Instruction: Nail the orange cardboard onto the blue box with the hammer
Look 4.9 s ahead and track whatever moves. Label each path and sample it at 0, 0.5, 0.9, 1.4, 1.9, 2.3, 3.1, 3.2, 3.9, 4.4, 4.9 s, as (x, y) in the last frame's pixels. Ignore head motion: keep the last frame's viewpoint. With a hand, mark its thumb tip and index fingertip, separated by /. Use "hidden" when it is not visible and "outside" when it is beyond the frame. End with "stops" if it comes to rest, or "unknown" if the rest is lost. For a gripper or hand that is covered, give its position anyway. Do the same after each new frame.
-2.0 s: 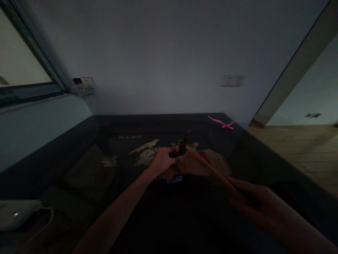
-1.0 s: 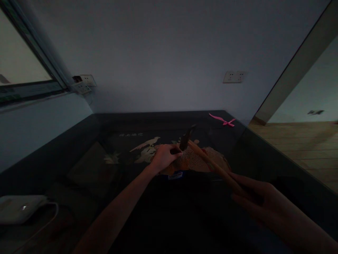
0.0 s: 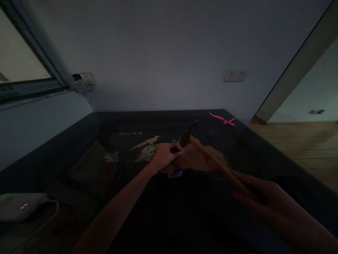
wooden-handled hammer: (211, 157) (209, 163) (209, 163) (211, 159) (210, 160) (209, 162) (213, 162) (214, 160) (211, 163) (219, 159) (209, 159)
left hand: (181, 153)/(181, 153) (181, 153)/(182, 152) (181, 153)/(182, 152) (181, 153)/(182, 152) (181, 153)/(182, 153) (181, 153)/(182, 152) (181, 153)/(182, 152) (182, 153)/(182, 152) (181, 153)/(182, 152) (182, 154)/(182, 153) (166, 153)/(166, 146)
right hand: (230, 193)/(221, 173) (229, 194)/(219, 176) (230, 195)/(219, 176) (230, 191)/(220, 174) (230, 194)/(220, 175) (228, 193)/(219, 174) (229, 194)/(219, 173) (230, 193)/(219, 172) (229, 196)/(218, 175) (237, 197)/(225, 173) (226, 194)/(216, 172)

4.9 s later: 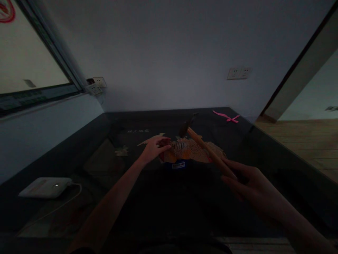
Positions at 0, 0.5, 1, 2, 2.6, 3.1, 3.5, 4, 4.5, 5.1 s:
wooden-handled hammer: (207, 149) (199, 152) (198, 153) (201, 151) (202, 151) (201, 150) (202, 151) (203, 151) (193, 150) (191, 153)
left hand: (170, 145)/(170, 140) (175, 146)/(175, 146) (175, 146)/(175, 146) (174, 145)/(175, 145) (177, 147)/(177, 146) (176, 146)/(177, 145) (177, 146)/(177, 146) (177, 147)/(178, 146) (168, 146)/(168, 146) (168, 147)/(168, 146)
right hand: (220, 176)/(214, 161) (212, 176)/(205, 159) (212, 177)/(204, 161) (214, 175)/(207, 159) (214, 175)/(207, 160) (213, 175)/(206, 160) (214, 175)/(207, 160) (215, 175)/(207, 161) (206, 174)/(198, 159) (204, 175)/(194, 162)

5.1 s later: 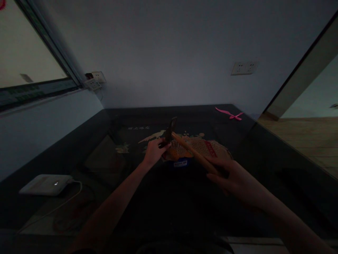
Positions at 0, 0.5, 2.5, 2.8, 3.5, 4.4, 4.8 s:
wooden-handled hammer: (194, 152) (202, 146) outside (289, 196) (236, 182) (224, 159) (220, 158)
orange cardboard: (196, 147) (196, 147) (197, 151) (203, 149) (232, 130) (234, 131) (234, 131)
blue box: (180, 164) (180, 164) (178, 164) (183, 162) (212, 142) (216, 144) (216, 144)
left hand: (169, 145)/(170, 144) (171, 146)/(171, 142) (172, 167)/(167, 149) (179, 161)/(173, 146) (211, 144)/(204, 133) (205, 158)/(205, 150) (206, 162)/(209, 155)
right hand: (208, 175)/(197, 161) (217, 176)/(209, 160) (311, 235)/(299, 219) unknown

